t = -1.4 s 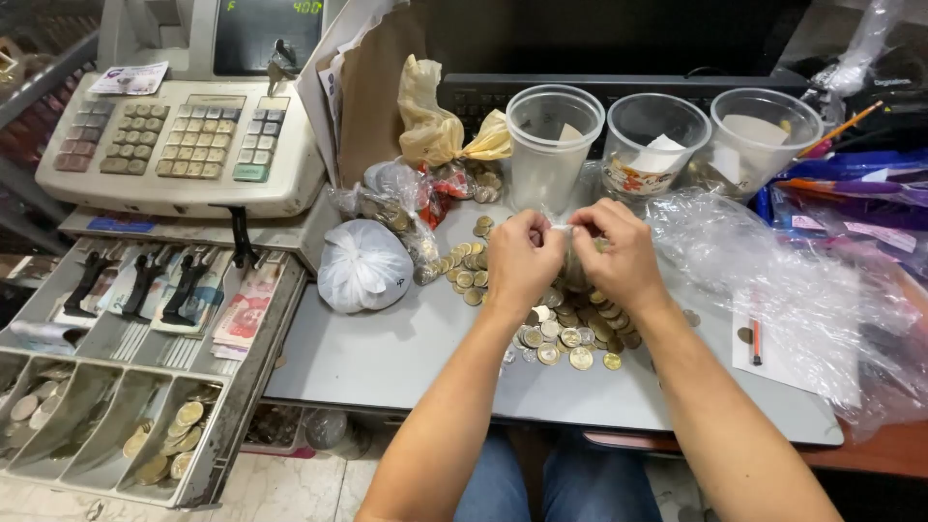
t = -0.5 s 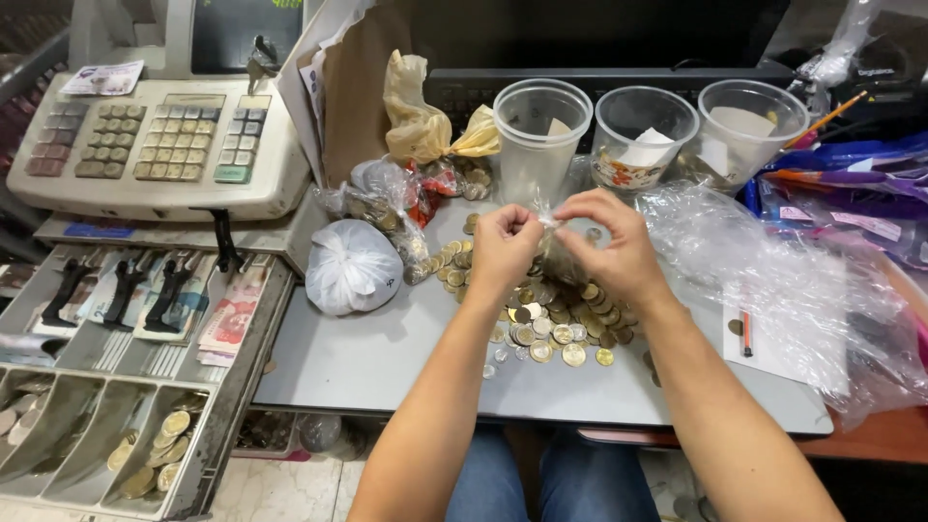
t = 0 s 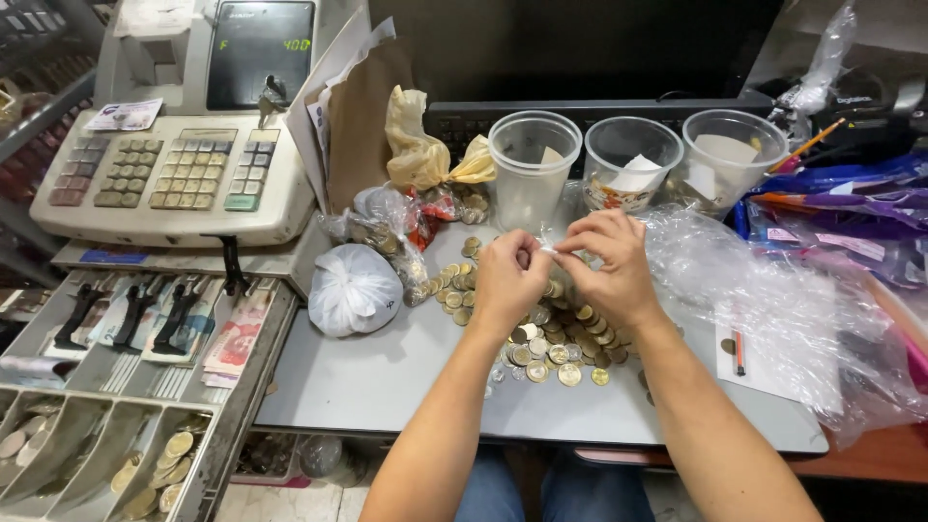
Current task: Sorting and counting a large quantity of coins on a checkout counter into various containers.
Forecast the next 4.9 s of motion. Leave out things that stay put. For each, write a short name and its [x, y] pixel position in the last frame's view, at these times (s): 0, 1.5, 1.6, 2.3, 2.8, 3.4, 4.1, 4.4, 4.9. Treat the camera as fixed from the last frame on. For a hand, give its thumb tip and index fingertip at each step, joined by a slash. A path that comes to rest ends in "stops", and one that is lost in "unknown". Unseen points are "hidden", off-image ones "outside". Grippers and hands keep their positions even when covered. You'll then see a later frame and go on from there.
clear plastic coin bag: [552, 276] [564, 261] [559, 257] [536, 263] [549, 272] [564, 264] [564, 272] [561, 252] [575, 233]
left hand: [539, 256]/[539, 262] [573, 275]/[561, 270] [544, 245]/[535, 243] [505, 226]/[498, 226] [542, 245]/[532, 237] [552, 274]/[544, 250] [528, 253]/[523, 252] [527, 222]/[517, 230] [601, 253]/[551, 186]
right hand: [555, 254]/[558, 256] [712, 184]/[709, 183] [708, 182]/[703, 184] [599, 276]/[603, 275] [570, 244]/[568, 213] [593, 213]/[592, 215] [588, 232]/[593, 226] [606, 212]/[605, 212] [564, 200]/[563, 204]

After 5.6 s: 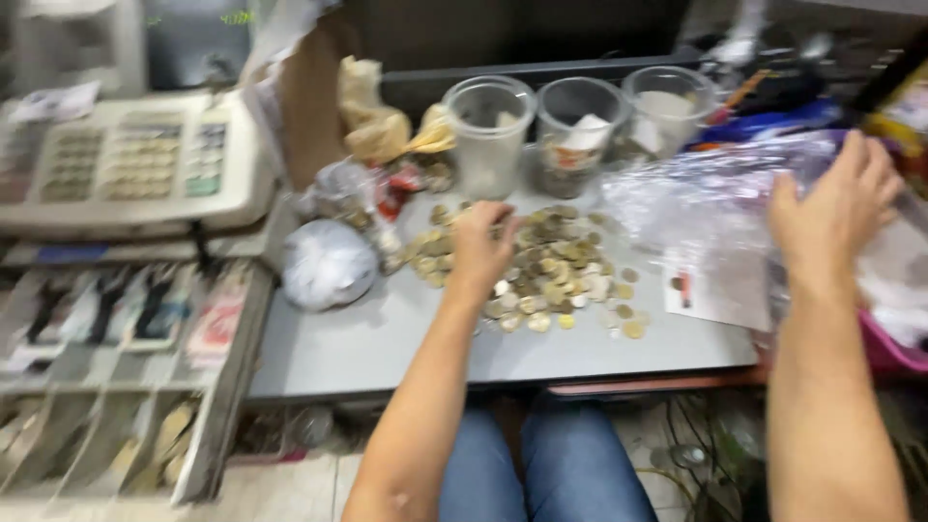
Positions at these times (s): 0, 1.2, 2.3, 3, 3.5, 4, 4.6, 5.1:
clear plastic coin bag: [380, 239] [518, 241] [503, 230] [506, 224] [502, 225] [499, 221] [504, 233] [505, 235]
bunch of empty clear plastic bags: [718, 196] [711, 222] stops
left hand: [522, 217]/[515, 213] [517, 206]/[514, 211] [504, 215]/[493, 206] [502, 222]/[502, 220] [494, 216]/[497, 216] [495, 221]/[491, 225] [497, 219]/[501, 220] [501, 217]/[507, 215]
right hand: [784, 178]/[855, 136] [514, 199]/[516, 169] [507, 211]/[507, 212] [512, 217]/[516, 215] [508, 217]/[511, 213] [504, 216]/[509, 217] [511, 217]/[513, 217] [512, 217]/[518, 218]

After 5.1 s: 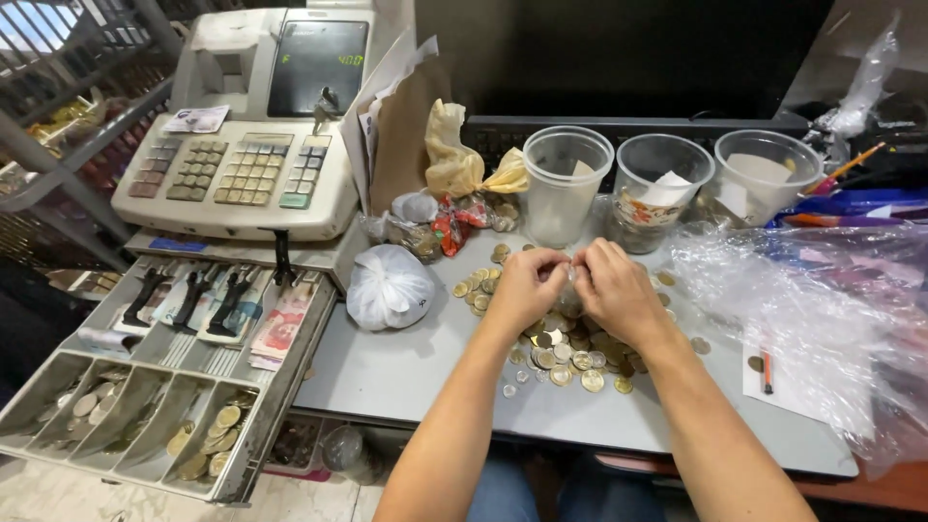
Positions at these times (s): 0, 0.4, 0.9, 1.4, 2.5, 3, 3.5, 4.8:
left hand: [566, 268]/[573, 267] [564, 272]/[568, 274] [557, 265]/[551, 274] [562, 269]/[559, 276] [556, 270]/[549, 278] [551, 269]/[552, 273] [555, 278]/[550, 283] [557, 276]/[556, 280]
right hand: [578, 270]/[584, 272] [576, 273]/[578, 274] [571, 267]/[571, 267] [571, 272]/[577, 268] [566, 271]/[564, 264] [567, 264]/[570, 264] [563, 278]/[570, 280] [569, 276]/[572, 278]

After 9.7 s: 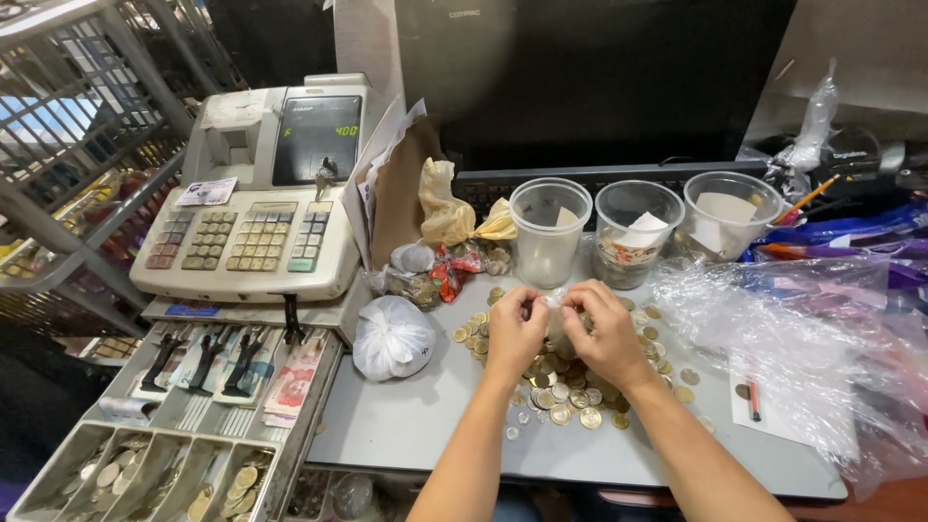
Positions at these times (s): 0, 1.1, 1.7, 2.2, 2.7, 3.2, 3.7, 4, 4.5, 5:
clear plastic coin bag: [555, 320] [558, 323] [572, 311] [563, 307] [553, 331] [556, 323] [569, 319] [555, 308] [551, 305] [557, 292]
left hand: [541, 302]/[546, 304] [543, 302]/[547, 309] [589, 342]/[578, 318] [535, 293]/[534, 301] [534, 309]/[526, 302] [545, 296]/[536, 282] [541, 294]/[532, 280] [537, 290]/[525, 279] [485, 276]/[473, 267] [482, 280]/[474, 273]
right hand: [564, 304]/[565, 308] [561, 308]/[562, 305] [593, 266]/[590, 271] [672, 206]/[667, 210] [575, 287]/[579, 311] [590, 334]/[587, 325] [594, 289]/[580, 273] [581, 309]/[582, 295] [679, 226]/[650, 242] [640, 274]/[646, 266]

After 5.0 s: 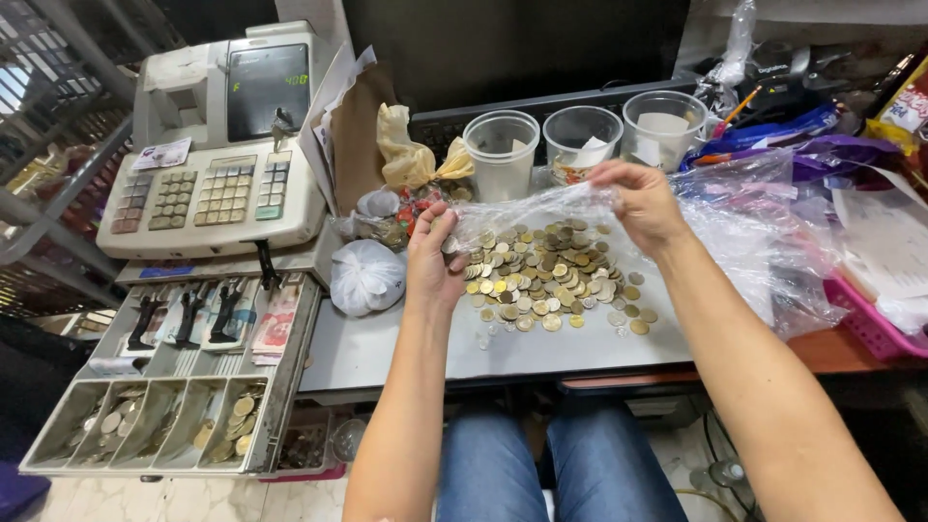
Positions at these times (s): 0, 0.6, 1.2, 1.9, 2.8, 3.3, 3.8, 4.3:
clear plastic coin bag: [519, 216] [527, 225] [547, 239] [538, 240] [525, 213] [523, 144] [600, 159] [720, 225]
bunch of empty clear plastic bags: [742, 232] [742, 232] [742, 232] [742, 232] [742, 232] [742, 232] [742, 232] [691, 235]
left hand: [450, 212]/[441, 208] [484, 215]/[463, 197] [532, 243]/[518, 218] [498, 222]/[500, 210] [491, 179]/[489, 173] [533, 152]/[519, 149] [606, 202]/[612, 166] [659, 245]/[609, 214]
right hand: [591, 190]/[595, 182] [610, 197]/[599, 183] [544, 205]/[541, 196] [558, 184]/[549, 182] [528, 163]/[523, 158] [562, 75]/[556, 78] [661, 166]/[648, 121] [700, 227]/[712, 209]

